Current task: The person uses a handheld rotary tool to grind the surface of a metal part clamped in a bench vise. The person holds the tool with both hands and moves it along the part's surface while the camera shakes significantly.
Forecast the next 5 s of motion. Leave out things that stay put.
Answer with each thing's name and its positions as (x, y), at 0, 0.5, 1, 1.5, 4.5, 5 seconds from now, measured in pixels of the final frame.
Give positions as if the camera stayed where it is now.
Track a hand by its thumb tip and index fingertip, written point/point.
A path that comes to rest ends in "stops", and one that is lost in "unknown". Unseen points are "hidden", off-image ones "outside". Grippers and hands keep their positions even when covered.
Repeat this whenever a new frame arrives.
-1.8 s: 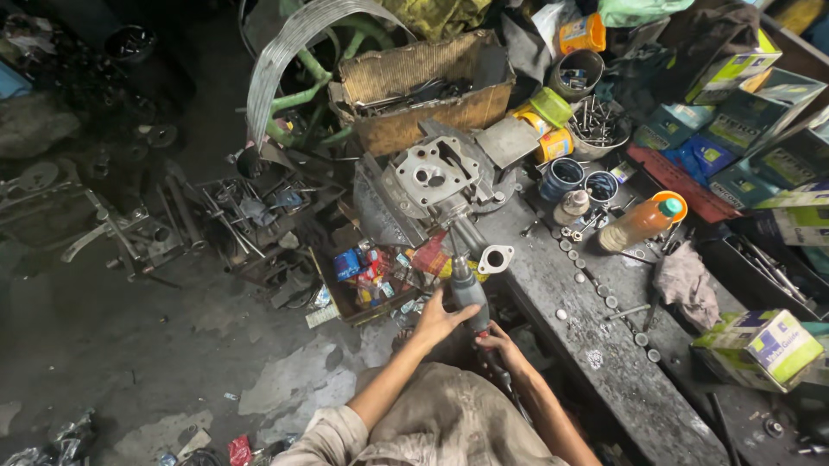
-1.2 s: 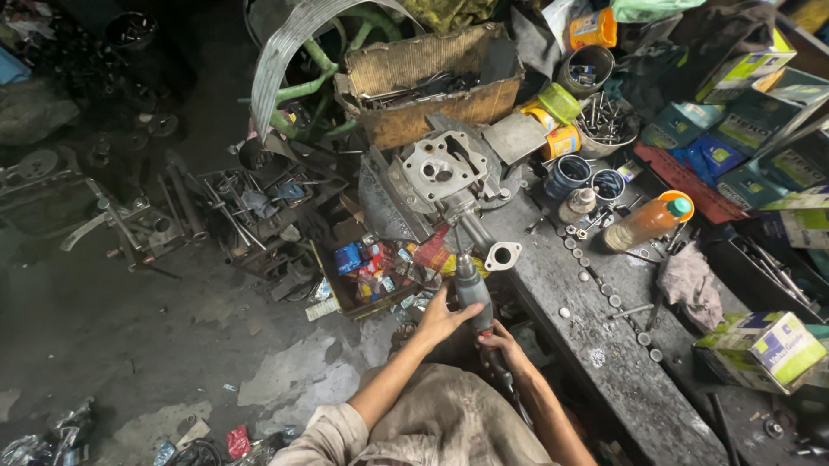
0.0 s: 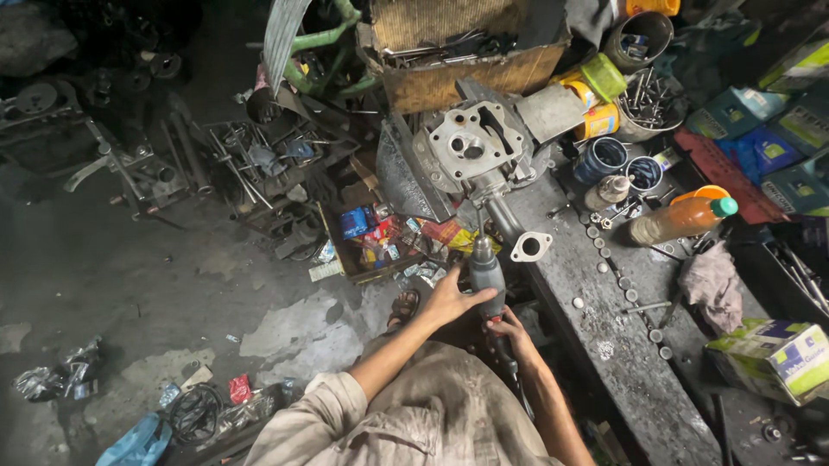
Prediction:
gray corded rotary tool: (488, 286) (490, 287) (499, 279) (476, 267) (476, 276) (468, 302)
left hand: (493, 294)/(471, 257) (496, 295)/(474, 261) (504, 286)/(482, 256) (494, 275)/(474, 244) (481, 296)/(470, 276) (469, 306)/(446, 280)
right hand: (493, 325)/(490, 310) (495, 325)/(492, 313) (490, 301)/(486, 294) (369, 397)/(348, 396) (457, 303)/(454, 298) (479, 336)/(475, 324)

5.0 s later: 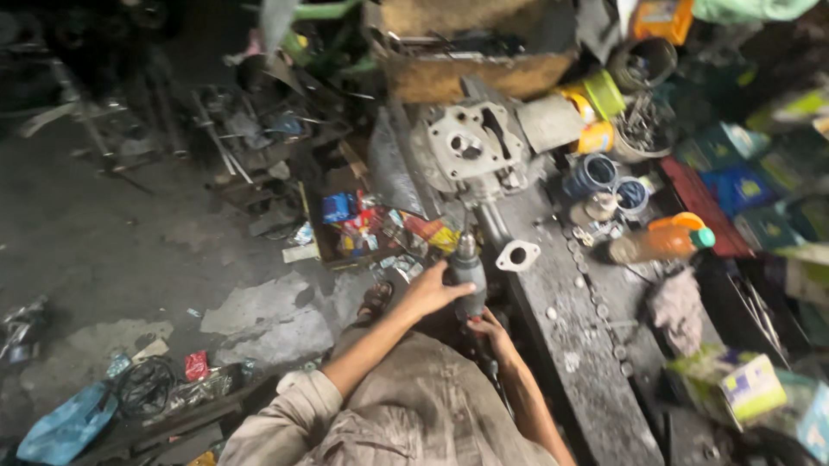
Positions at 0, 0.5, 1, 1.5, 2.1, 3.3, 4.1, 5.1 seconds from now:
left hand: (474, 290)/(450, 263) (476, 293)/(448, 265) (476, 291)/(446, 262) (476, 250)/(460, 215) (465, 206)/(464, 207) (469, 203)/(467, 203) (471, 203)/(469, 204) (473, 203)/(473, 199)

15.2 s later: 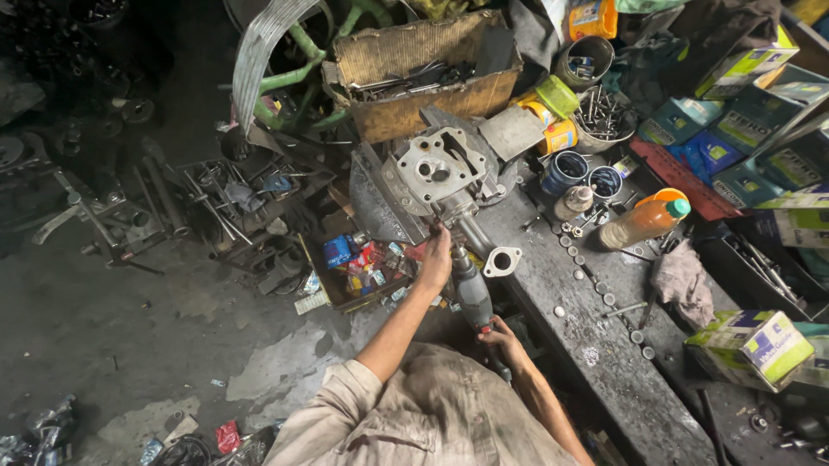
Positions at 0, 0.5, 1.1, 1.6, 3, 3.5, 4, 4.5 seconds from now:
left hand: (444, 225)/(454, 241) (444, 224)/(456, 236) (444, 226)/(456, 243) (444, 225)/(457, 235) (446, 227)/(455, 224) (447, 227)/(457, 223) (447, 226)/(453, 220) (446, 227)/(457, 232)

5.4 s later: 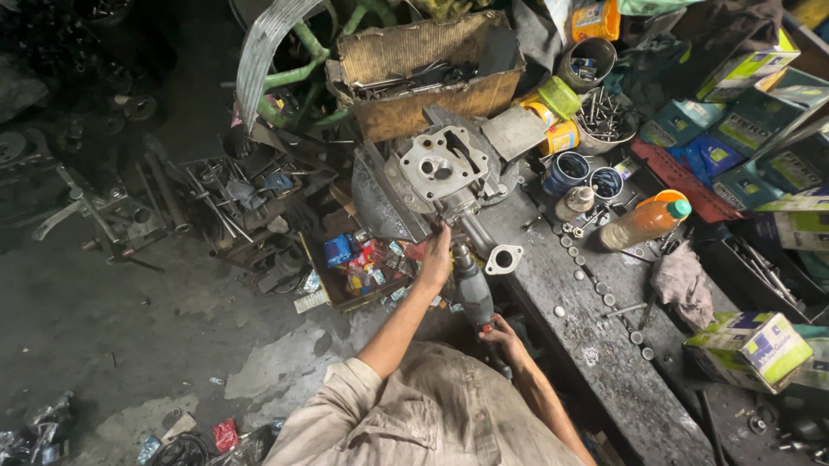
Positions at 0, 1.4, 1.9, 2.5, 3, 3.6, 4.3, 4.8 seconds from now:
left hand: (446, 224)/(461, 237) (456, 228)/(459, 222) (473, 278)/(463, 262) (471, 275)/(465, 261) (473, 276)/(461, 260) (474, 275)/(458, 254) stops
right hand: (484, 334)/(482, 320) (484, 336)/(482, 320) (483, 334)/(482, 324) (488, 313)/(481, 324) (498, 303)/(475, 327) (496, 308)/(477, 315) (484, 318)/(480, 314) (483, 319)/(480, 311)

